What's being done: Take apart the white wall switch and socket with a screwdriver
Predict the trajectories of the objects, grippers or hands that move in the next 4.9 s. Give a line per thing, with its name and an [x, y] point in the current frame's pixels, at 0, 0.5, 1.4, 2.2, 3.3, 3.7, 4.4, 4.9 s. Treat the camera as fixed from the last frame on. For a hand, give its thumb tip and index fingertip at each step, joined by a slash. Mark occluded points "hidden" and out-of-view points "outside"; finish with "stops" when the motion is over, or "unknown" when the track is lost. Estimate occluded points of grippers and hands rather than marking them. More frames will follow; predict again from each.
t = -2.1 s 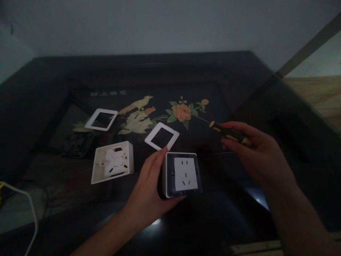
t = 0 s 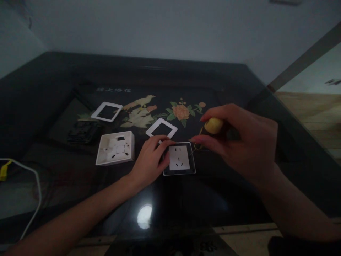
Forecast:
left hand: [166, 152]/[174, 143] [179, 176]/[181, 145] [178, 176]/[181, 143] [178, 177]/[178, 141] [178, 178]/[178, 143] [178, 177]/[178, 143] [180, 178]/[176, 140] [164, 148]/[172, 145]
right hand: [190, 132]/[202, 125] [198, 138]/[190, 119] [197, 138]/[198, 125] [206, 135]/[194, 118] [201, 134]/[196, 120] [203, 133]/[195, 117] [210, 132]/[200, 111] [210, 135]/[192, 117]

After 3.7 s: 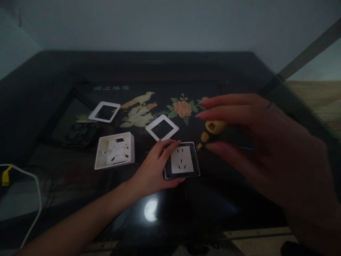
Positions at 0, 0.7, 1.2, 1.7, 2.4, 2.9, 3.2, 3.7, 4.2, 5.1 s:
left hand: [182, 179]/[181, 143] [183, 181]/[178, 140] [165, 150]/[174, 145] stops
right hand: [209, 137]/[198, 117] [217, 135]/[204, 110] [217, 139]/[195, 117] [219, 135]/[202, 111] [198, 137]/[199, 114] [205, 133]/[197, 110] [199, 143]/[194, 119] [198, 139]/[196, 117] [201, 138]/[194, 115] [206, 138]/[195, 113]

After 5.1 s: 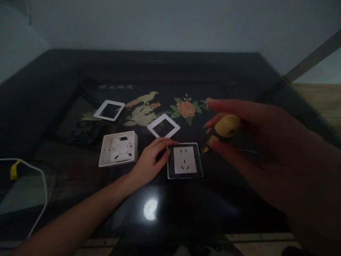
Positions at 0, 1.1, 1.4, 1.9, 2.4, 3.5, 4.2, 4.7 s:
yellow and black screwdriver: [217, 134] [218, 142] [220, 138] [217, 137] [218, 135] [220, 122] [156, 132] [140, 136]
left hand: [169, 150]/[178, 145] [169, 149]/[179, 145] [169, 150]/[178, 145] [169, 150]/[178, 145] [168, 150]/[178, 145] [169, 150]/[177, 146] [156, 126]/[161, 113] [133, 132]/[137, 116]
right hand: [213, 140]/[202, 115] [208, 147]/[200, 125] [218, 145]/[205, 118] [218, 142]/[202, 119] [215, 145]/[200, 119] [215, 131]/[228, 92] [193, 155]/[197, 135] [189, 176]/[182, 150]

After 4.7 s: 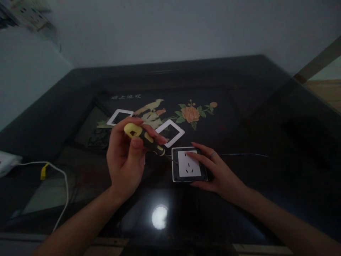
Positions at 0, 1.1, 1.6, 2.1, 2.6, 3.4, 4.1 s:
yellow and black screwdriver: [146, 140] [173, 144] [173, 144] [169, 139] [166, 137] [171, 137] [169, 139]
left hand: [140, 137]/[144, 124] [175, 154]/[193, 139] [179, 149]/[190, 133] [177, 147]/[182, 129] [175, 146]/[180, 126] [169, 147]/[187, 113] [176, 149]/[180, 125]

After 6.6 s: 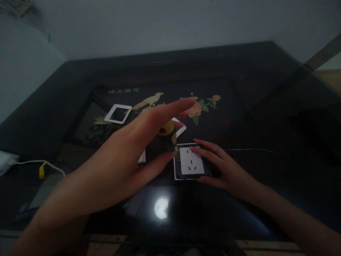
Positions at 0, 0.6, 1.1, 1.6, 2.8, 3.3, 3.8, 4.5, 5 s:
yellow and black screwdriver: [169, 134] [165, 139] [168, 140] [165, 144] [173, 136] [172, 135] [170, 140] [94, 109] [107, 131]
left hand: [177, 149]/[194, 107] [170, 152]/[192, 107] [172, 148]/[192, 112] [169, 155]/[189, 115] [183, 155]/[193, 116] [180, 154]/[192, 98] [176, 155]/[196, 116] [107, 115]/[75, 94] [109, 132]/[103, 134]

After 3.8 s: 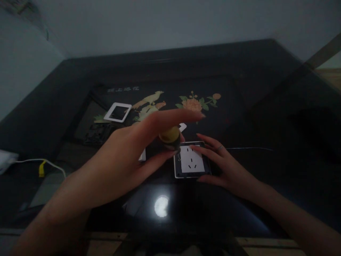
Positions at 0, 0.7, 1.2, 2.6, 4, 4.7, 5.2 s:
yellow and black screwdriver: [172, 138] [95, 107] [108, 130] [114, 138] stops
white five-hole socket module with dark rim: [192, 159] [192, 159] [192, 159] [196, 163] [187, 178] [188, 180] [186, 177]
left hand: [177, 153]/[197, 114] [107, 113]/[74, 92] [110, 131]/[103, 133] [169, 152]/[179, 141] [193, 187]/[186, 163] [197, 184]/[189, 164] [195, 181]/[189, 162]
right hand: [197, 176]/[191, 148] [196, 172]/[189, 152] [196, 174]/[189, 154] [213, 172]/[193, 164] [207, 177]/[203, 177] [203, 188]/[207, 189] [204, 186]/[200, 182]

